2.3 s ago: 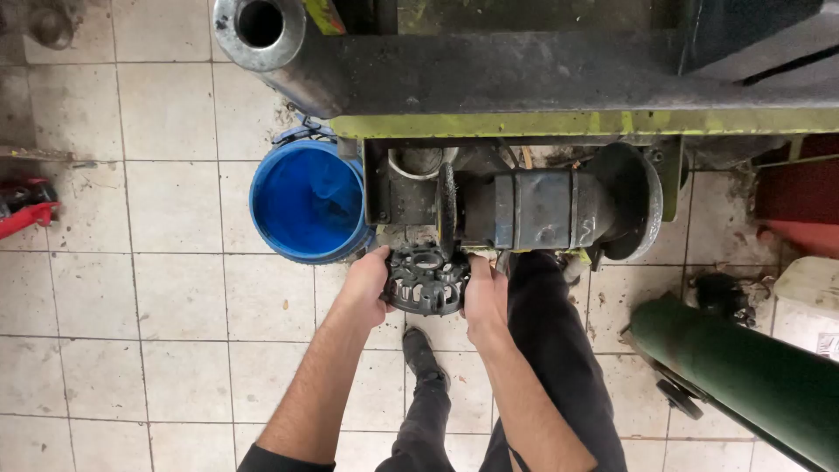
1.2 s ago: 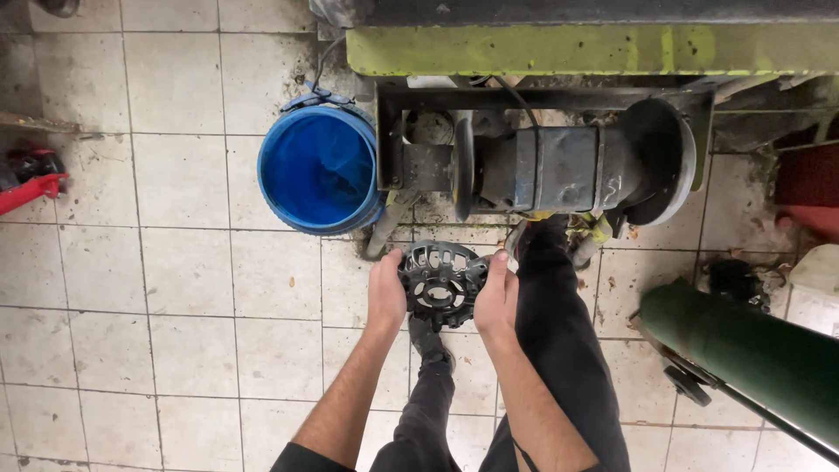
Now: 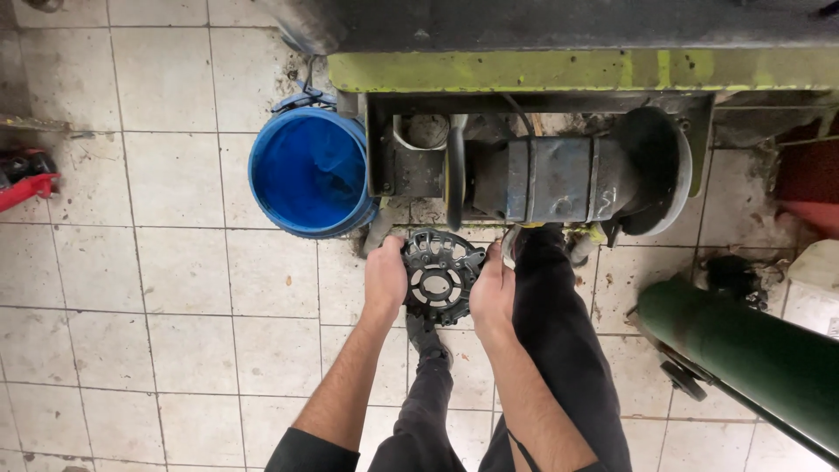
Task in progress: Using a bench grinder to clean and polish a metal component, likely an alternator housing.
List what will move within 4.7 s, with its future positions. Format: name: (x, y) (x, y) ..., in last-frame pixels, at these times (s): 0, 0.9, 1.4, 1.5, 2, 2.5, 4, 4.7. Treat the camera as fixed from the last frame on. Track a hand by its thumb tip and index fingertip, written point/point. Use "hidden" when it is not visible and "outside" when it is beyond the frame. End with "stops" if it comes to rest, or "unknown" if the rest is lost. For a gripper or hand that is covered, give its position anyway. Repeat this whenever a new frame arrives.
left hand: (393, 239)/(406, 245) (393, 230)/(406, 254) (394, 226)/(406, 250) (393, 225)/(406, 249) (387, 229)/(399, 240) (388, 225)/(403, 243) (411, 221)/(425, 237) (410, 218)/(433, 228)
right hand: (500, 243)/(482, 245) (493, 245)/(474, 259) (490, 244)/(478, 262) (493, 242)/(489, 248) (481, 244)/(466, 263) (475, 242)/(448, 258) (481, 245)/(462, 251) (493, 237)/(477, 237)

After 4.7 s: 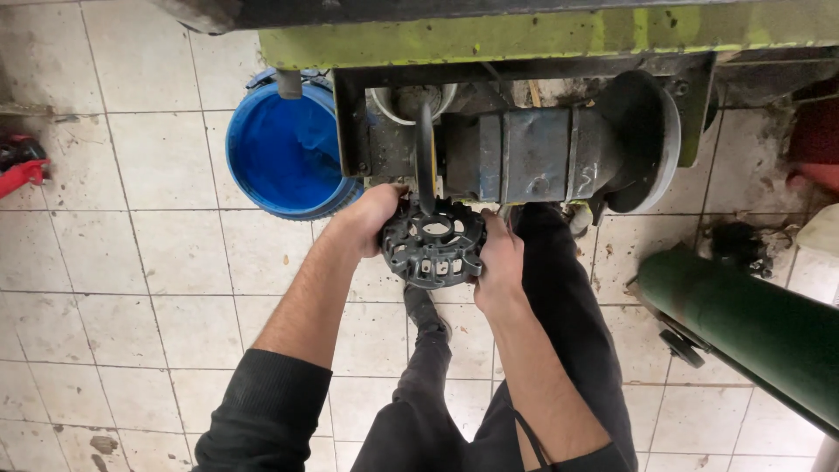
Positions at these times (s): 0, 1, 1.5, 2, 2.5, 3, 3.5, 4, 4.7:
left hand: (402, 195)/(426, 204) (383, 233)/(402, 240) (383, 225)/(401, 240) (379, 233)/(404, 230) (380, 210)/(401, 220) (396, 194)/(410, 206) (391, 197)/(405, 213) stops
right hand: (489, 213)/(473, 213) (495, 222)/(477, 225) (488, 223)/(475, 227) (484, 221)/(470, 228) (483, 223)/(465, 232) (481, 220)/(465, 221) (476, 220)/(456, 218) stops

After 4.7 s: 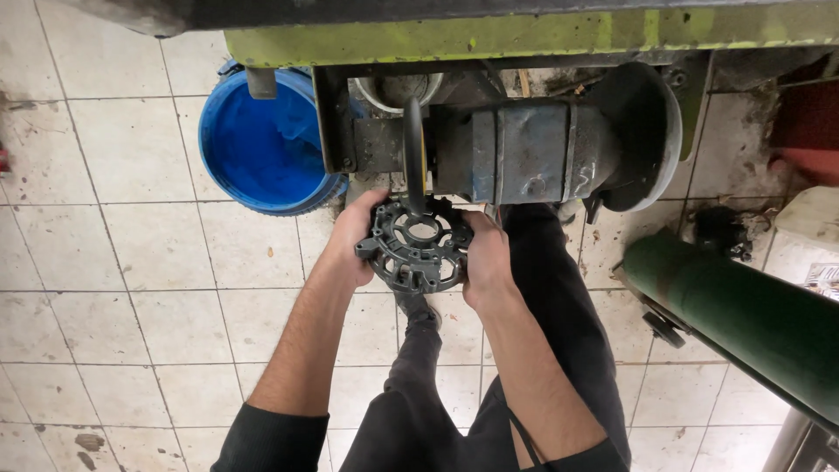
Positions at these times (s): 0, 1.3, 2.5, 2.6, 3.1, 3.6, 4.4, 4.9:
round slotted metal alternator housing: (416, 245) (438, 241) (410, 232) (403, 231) (394, 233) (422, 243) (432, 242) (429, 245)
left hand: (379, 190)/(398, 205) (403, 192)/(418, 201) (355, 186)/(375, 195) (351, 191)/(369, 199) (350, 199)/(369, 206) (368, 206)/(391, 215) (380, 198)/(402, 205) (379, 197)/(393, 191)
right hand: (469, 215)/(449, 207) (498, 225)/(474, 226) (460, 220)/(443, 227) (462, 212)/(446, 229) (456, 211)/(430, 230) (474, 213)/(453, 210) (485, 210)/(462, 209) (474, 222)/(455, 221)

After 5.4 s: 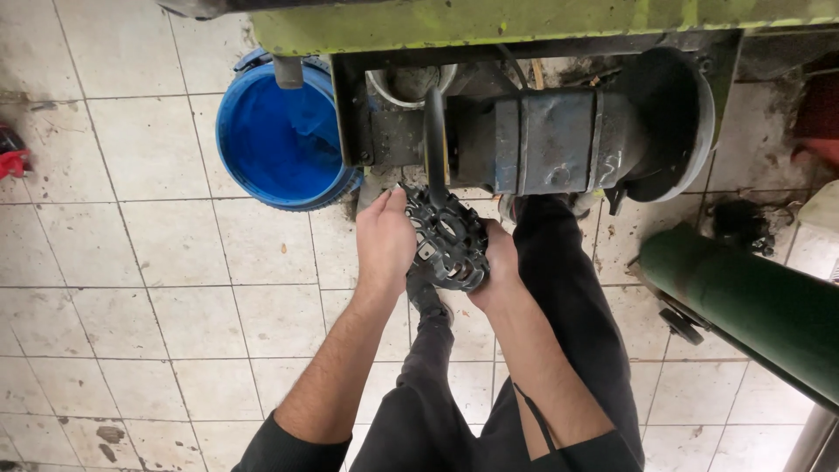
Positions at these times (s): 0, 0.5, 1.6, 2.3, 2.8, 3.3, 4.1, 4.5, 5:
round slotted metal alternator housing: (446, 239) (454, 239) (442, 232) (427, 231) (436, 242) (458, 225) (453, 221) stops
left hand: (398, 189)/(410, 193) (412, 185)/(421, 185) (409, 180)/(431, 188) (393, 182)/(414, 190) (385, 217)/(408, 206) (398, 192)/(392, 175) (394, 195)/(398, 183) (394, 194)/(399, 186) (397, 195)/(406, 184)
right hand: (487, 223)/(459, 218) (490, 230)/(468, 226) (512, 215)/(491, 215) (500, 202)/(479, 206) (490, 206)/(475, 233) (505, 212)/(479, 218) (503, 204)/(478, 214) stops

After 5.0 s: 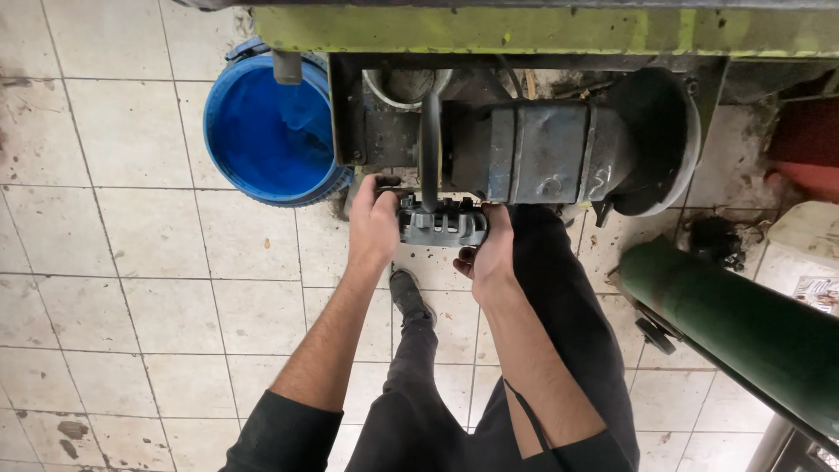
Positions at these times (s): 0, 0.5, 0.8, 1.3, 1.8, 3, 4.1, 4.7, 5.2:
round slotted metal alternator housing: (440, 222) (439, 224) (439, 223) (436, 227) (430, 229) (431, 236) (421, 247) (424, 244) (416, 241)
left hand: (388, 193)/(397, 182) (389, 195)/(404, 186) (388, 196)/(407, 189) (386, 203)/(403, 194) (377, 210)/(396, 199) (374, 219)/(382, 222) (366, 220)/(391, 229) (373, 216)/(408, 216) (365, 216)/(401, 211)
right hand: (491, 206)/(471, 217) (496, 205)/(470, 208) (495, 204)/(470, 218) (491, 205)/(466, 214) (488, 205)/(464, 212) (480, 210)/(459, 228) (485, 209)/(458, 198) (481, 204)/(464, 205) (483, 195)/(471, 198)

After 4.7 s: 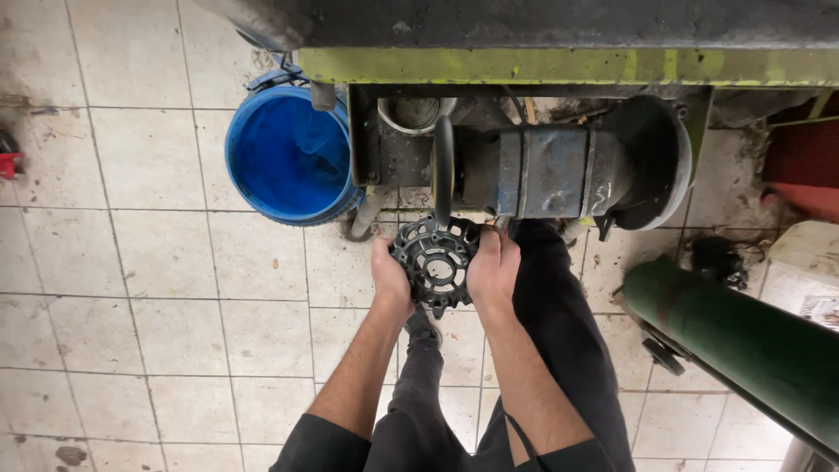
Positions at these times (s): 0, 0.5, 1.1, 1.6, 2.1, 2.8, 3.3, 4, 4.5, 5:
left hand: (387, 236)/(420, 235) (380, 235)/(414, 230) (388, 234)/(419, 230) (382, 236)/(411, 228) (383, 246)/(411, 239) (374, 253)/(408, 241) (390, 214)/(406, 239) (382, 218)/(401, 225) (377, 235)/(395, 234) (378, 221)/(386, 235)
right hand: (490, 224)/(474, 225) (492, 215)/(480, 218) (503, 213)/(501, 232) (494, 218)/(486, 238) (501, 222)/(479, 238) (478, 225)/(461, 233) (474, 221)/(469, 241) (471, 218)/(463, 234) (486, 226)/(476, 233) (485, 229)/(466, 234)

